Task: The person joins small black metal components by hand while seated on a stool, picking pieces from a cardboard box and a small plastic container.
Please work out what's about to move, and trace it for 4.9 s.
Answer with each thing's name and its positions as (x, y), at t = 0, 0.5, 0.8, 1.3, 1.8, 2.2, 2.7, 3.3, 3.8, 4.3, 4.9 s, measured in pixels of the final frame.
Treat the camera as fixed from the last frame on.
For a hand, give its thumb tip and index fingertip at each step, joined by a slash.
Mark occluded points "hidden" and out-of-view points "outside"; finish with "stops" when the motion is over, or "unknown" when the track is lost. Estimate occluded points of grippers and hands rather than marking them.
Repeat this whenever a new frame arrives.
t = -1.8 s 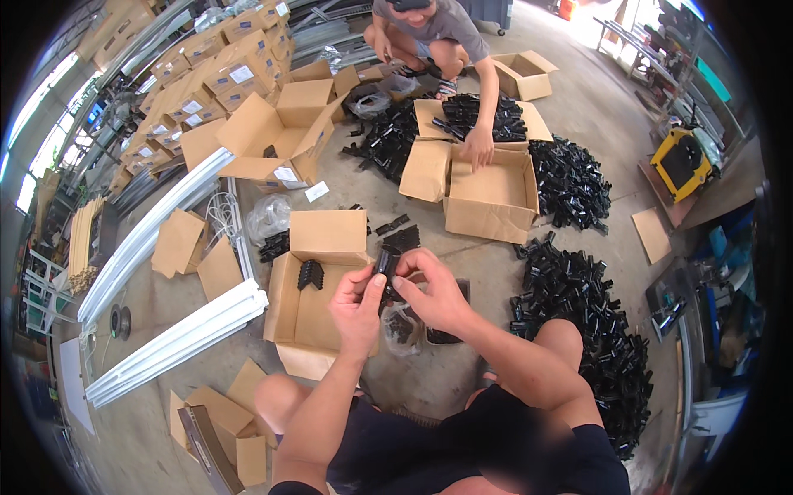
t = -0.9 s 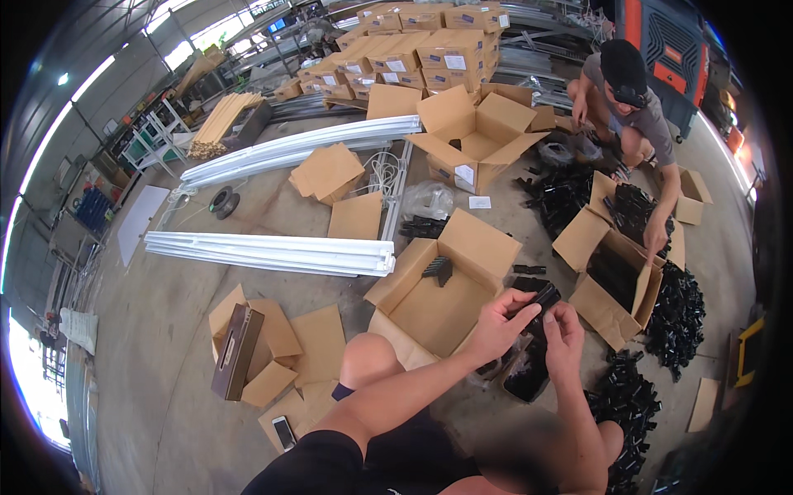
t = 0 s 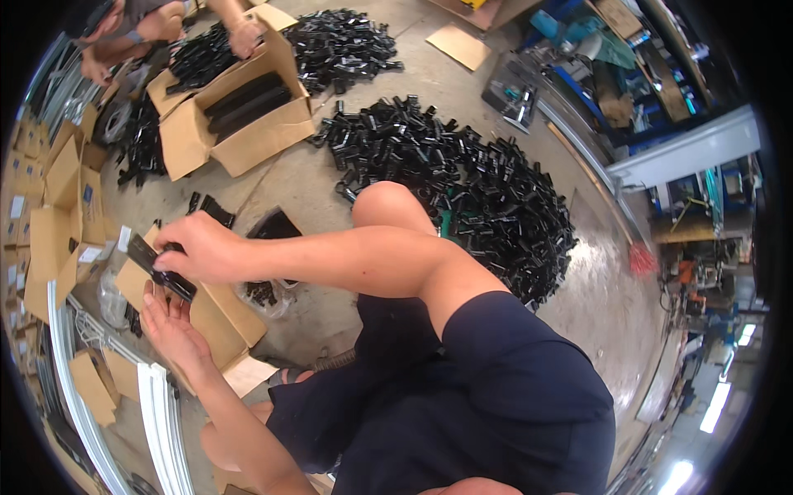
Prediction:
assembled black metal pipe joint: (161, 269) (369, 127) (488, 223) hidden hidden hidden hidden hidden hidden hidden hidden
black angled metal bracket: hidden hidden hidden hidden hidden hidden hidden hidden hidden (181, 304) (177, 340)
black angled metal bracket: hidden hidden hidden hidden hidden hidden hidden hidden hidden (184, 304) (189, 325)
left hand: (148, 296)/(153, 279) (230, 269)/(235, 261) (255, 277)/(256, 267) (210, 314)/(210, 303) (199, 388)/(193, 387) (231, 405)/(209, 399) (227, 424)/(206, 417) (251, 367)/(227, 343) (220, 394)/(195, 371) (192, 398)/(162, 375) (171, 346)/(156, 346)
right hand: (166, 264)/(164, 247) (381, 134)/(388, 123) (502, 223)/(508, 219) (481, 167)/(473, 158) (332, 323)/(330, 303) (324, 315)/(316, 292) (331, 320)/(320, 297) (252, 320)/(248, 308) (192, 315)/(193, 302) (189, 314)/(197, 306) (201, 331)/(199, 326)

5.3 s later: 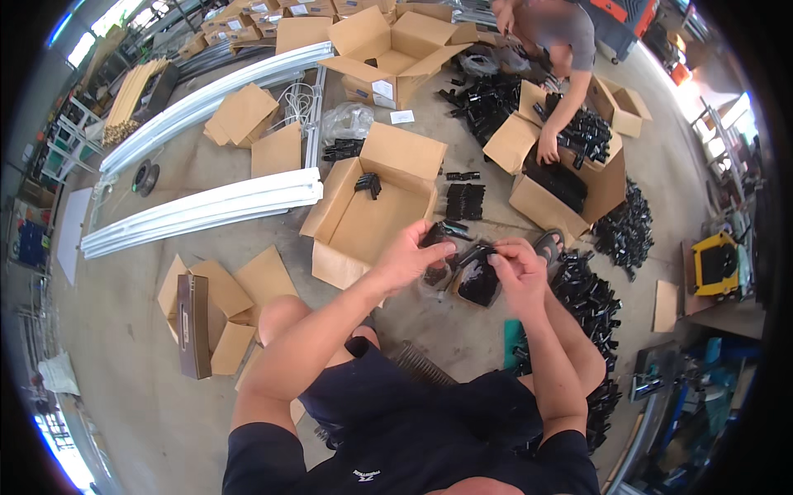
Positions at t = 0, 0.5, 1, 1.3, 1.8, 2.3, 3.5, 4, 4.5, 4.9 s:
black angled metal bracket: (434, 236) (444, 262) (459, 261) (460, 258) (467, 256) (473, 257) (441, 255) (464, 255) hidden hidden
black angled metal bracket: (480, 254) (489, 285) (495, 277) (499, 276) (501, 279) (494, 281) (453, 246) (473, 255) hidden hidden
small black bolt: hidden hidden hidden hidden hidden hidden hidden (501, 249) (490, 245) (486, 241)
left hand: (450, 242)/(447, 236) (436, 248)/(456, 260) (463, 279)/(467, 266) (470, 283)/(472, 263) (474, 286)/(474, 266) (473, 289)/(473, 270) (445, 264)/(438, 246) (460, 267)/(463, 241) (475, 271)/(484, 221) (472, 267)/(478, 222)
right hand: (495, 259)/(495, 252) (501, 278)/(502, 275) (491, 285)/(494, 276) (493, 289)/(497, 278) (492, 283)/(497, 268) (489, 281)/(490, 269) (465, 287)/(467, 287) (506, 257)/(505, 247) (496, 260)/(491, 253) (495, 258)/(485, 248)

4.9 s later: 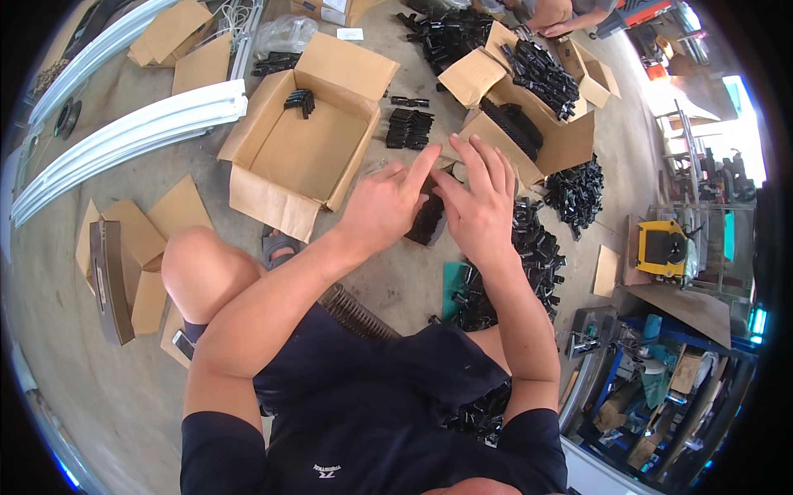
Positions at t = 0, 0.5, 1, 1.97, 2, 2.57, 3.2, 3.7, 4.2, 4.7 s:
black angled metal bracket: hidden hidden hidden (341, 112) (339, 110) (346, 113) (407, 107) (394, 128) (390, 113) (394, 113)
black angled metal bracket: hidden hidden hidden (389, 119) (387, 118) (392, 118) (457, 114) (438, 133) stops
left hand: (421, 200)/(437, 144) (419, 202)/(435, 151) (410, 201)/(426, 148) (349, 131)/(352, 127) (347, 130)/(349, 126) (353, 129)/(356, 124) (424, 124)/(422, 117) (405, 144)/(402, 136) (400, 133)/(396, 125) (408, 136)/(403, 126)
right hand: (452, 191)/(442, 177) (445, 191)/(439, 176) (434, 189)/(432, 173) (370, 203)/(371, 202) (370, 203)/(371, 201) (370, 207)/(371, 206) (489, 185)/(487, 173) (447, 158)/(449, 146) (426, 138)/(425, 130) (427, 137)/(426, 132)

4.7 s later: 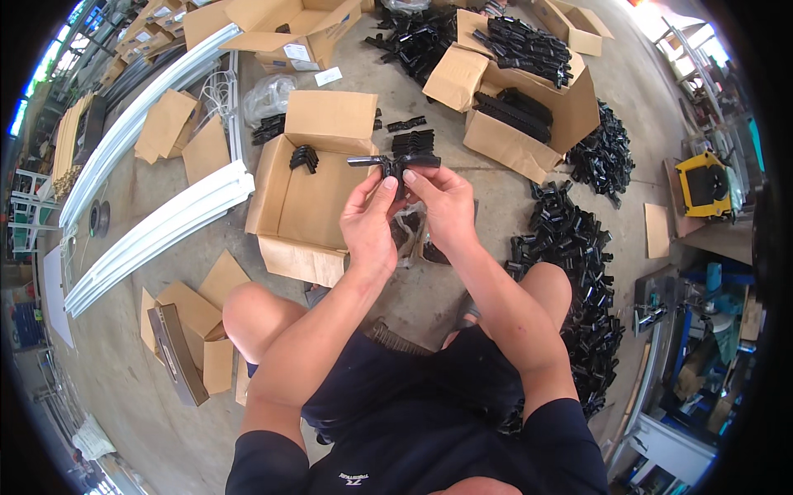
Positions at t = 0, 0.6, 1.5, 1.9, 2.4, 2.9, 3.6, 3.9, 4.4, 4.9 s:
black angled metal bracket: (369, 162) (377, 164) (380, 161) (379, 160) (379, 159) (381, 158) (383, 155) (385, 155) (384, 154) (372, 150)
left hand: (388, 181)/(384, 170) (396, 185)/(389, 171) (397, 182)/(391, 170) (396, 182)/(390, 169) (399, 181)/(391, 168) (401, 182)/(394, 167) (404, 179)/(396, 164) (405, 178)/(398, 163) (405, 179)/(398, 163) (385, 172)/(385, 162)
right hand: (409, 174)/(407, 168) (415, 175)/(412, 172) (419, 174)/(416, 174) (418, 175)/(415, 173) (420, 176)/(417, 174) (420, 175)/(417, 175) (424, 168)/(419, 170) (424, 169)/(421, 170) (424, 171)/(419, 172) (432, 173)/(434, 152)

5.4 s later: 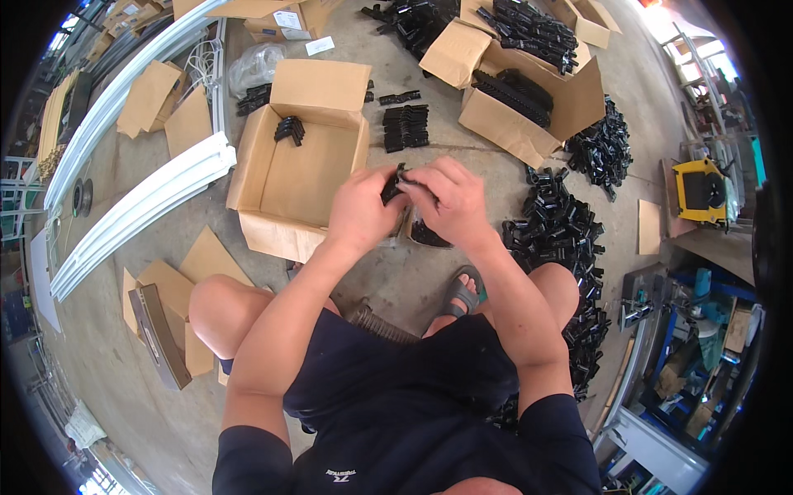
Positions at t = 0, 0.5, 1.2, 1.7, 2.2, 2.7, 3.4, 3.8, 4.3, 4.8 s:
black angled metal bracket: (392, 186) (386, 162) (367, 151) (294, 125) (288, 131) (311, 147) (311, 154) (371, 204) (372, 190) (378, 153)
black angled metal bracket: (403, 177) (432, 175) (419, 162) (352, 104) (354, 132) (365, 160) (354, 150) (410, 213) (411, 202) (427, 185)
long black metal clamp half: hidden hidden hidden hidden hidden hidden hidden (404, 151) (412, 147) (450, 103)
left hand: (403, 190)/(394, 169) (409, 190)/(412, 173) (391, 172)/(394, 156) (306, 129)/(330, 114) (297, 140)/(318, 121) (309, 151)/(331, 146) (335, 160)/(336, 150) (385, 206)/(391, 209) (390, 199)/(391, 196) (386, 162)/(402, 150)
right hand: (409, 187)/(413, 174) (422, 190)/(420, 158) (434, 161)/(420, 143) (461, 135)/(466, 124) (433, 217)/(435, 216) (427, 192)/(432, 195) (385, 129)/(380, 127) (424, 145)/(422, 137) (426, 145)/(428, 142) (468, 136)/(449, 116)

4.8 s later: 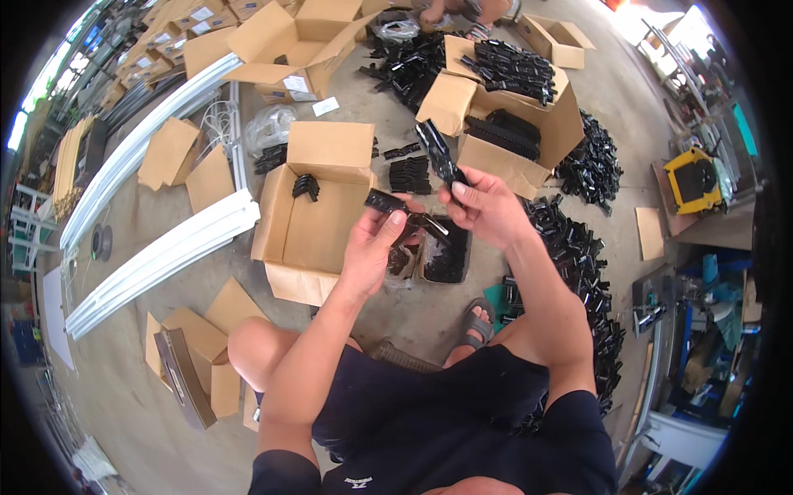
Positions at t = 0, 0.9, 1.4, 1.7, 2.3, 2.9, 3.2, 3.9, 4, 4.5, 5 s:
black angled metal bracket: (388, 204) (397, 216) (445, 333) (459, 260) (440, 223) (443, 212) (435, 218) (437, 221) (437, 216) (439, 216) (431, 217)
black angled metal bracket: (430, 226) (426, 238) (417, 365) (423, 290) hidden hidden hidden hidden hidden hidden hidden
long black metal clamp half: (441, 156) (408, 219) (436, 343) (444, 273) (435, 223) (439, 210) (429, 218) (431, 220) (430, 215) stops
left hand: (395, 210)/(407, 199) (406, 237)/(414, 211) (424, 347)/(467, 329) (435, 256)/(444, 223) (443, 240)/(437, 210) (445, 235)/(445, 207) (437, 238)/(439, 219) (435, 240)/(433, 211) (436, 239)/(434, 209) (437, 236)/(435, 204) (430, 232)/(433, 208)
right hand: (459, 181)/(442, 167) (439, 244)/(429, 201) (486, 343)/(433, 314) (468, 283)/(452, 243) (437, 238)/(439, 199) (438, 225)/(440, 194) (433, 229)/(434, 197) (436, 228)/(436, 198) (436, 227)/(435, 198) (438, 221)/(435, 195) (440, 208)/(434, 190)

